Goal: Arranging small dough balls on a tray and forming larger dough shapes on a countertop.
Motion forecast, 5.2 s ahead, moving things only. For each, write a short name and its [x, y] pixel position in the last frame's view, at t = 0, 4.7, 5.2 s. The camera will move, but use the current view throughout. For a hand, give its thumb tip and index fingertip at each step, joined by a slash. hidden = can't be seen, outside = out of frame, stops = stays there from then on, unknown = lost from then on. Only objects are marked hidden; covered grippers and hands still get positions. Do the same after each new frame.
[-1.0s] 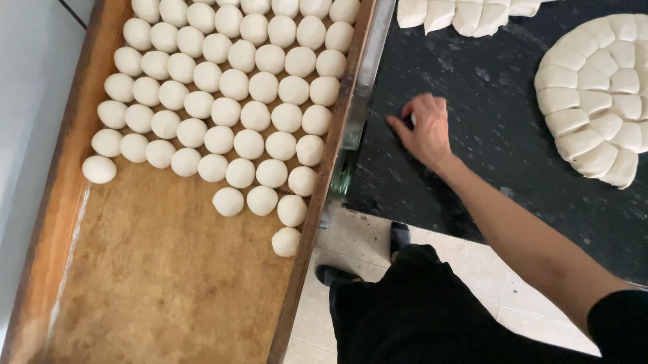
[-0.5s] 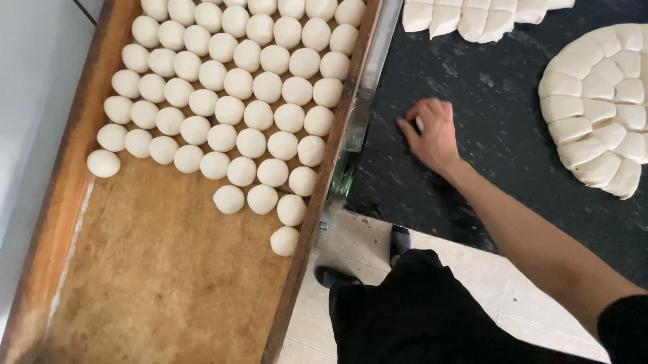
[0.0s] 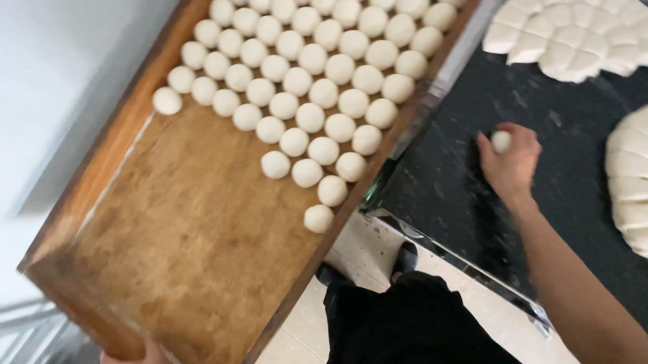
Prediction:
small white dough ball: [501, 142] [167, 116] [167, 116]
small white dough ball: hidden [481, 156] [498, 159]
right hand: [484, 139]/[501, 129] [466, 146]/[478, 150] [483, 151]/[495, 152]

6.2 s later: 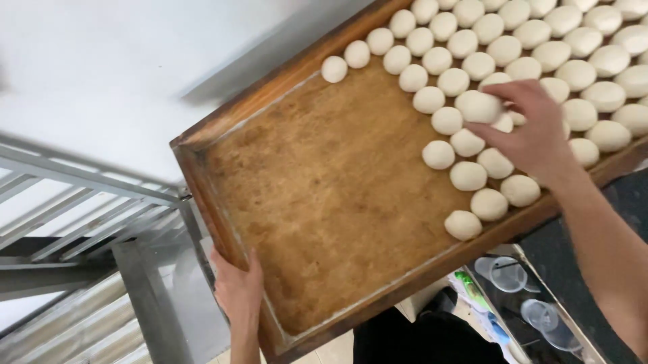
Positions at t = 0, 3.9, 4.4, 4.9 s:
small white dough ball: [480, 107] [315, 90] stops
right hand: [474, 129]/[489, 93] [628, 212]/[646, 222] [638, 226]/outside outside

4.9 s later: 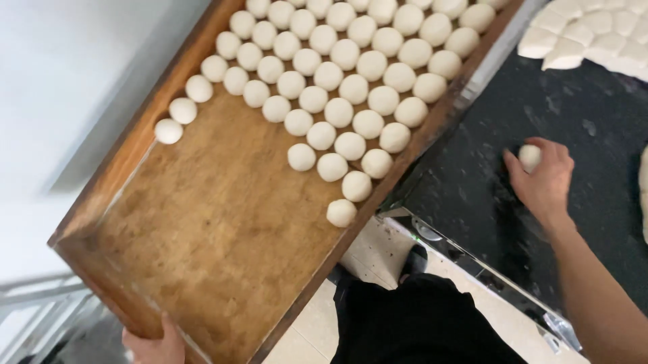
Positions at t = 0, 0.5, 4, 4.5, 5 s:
small white dough ball: [530, 158] [367, 88] [237, 115] stops
small white dough ball: [563, 57] hidden [598, 214] [555, 195] [575, 190]
right hand: [511, 158]/[530, 145] [359, 115]/[355, 80] [542, 199]/[557, 203] [515, 185]/[528, 189] [545, 189]/[573, 174]

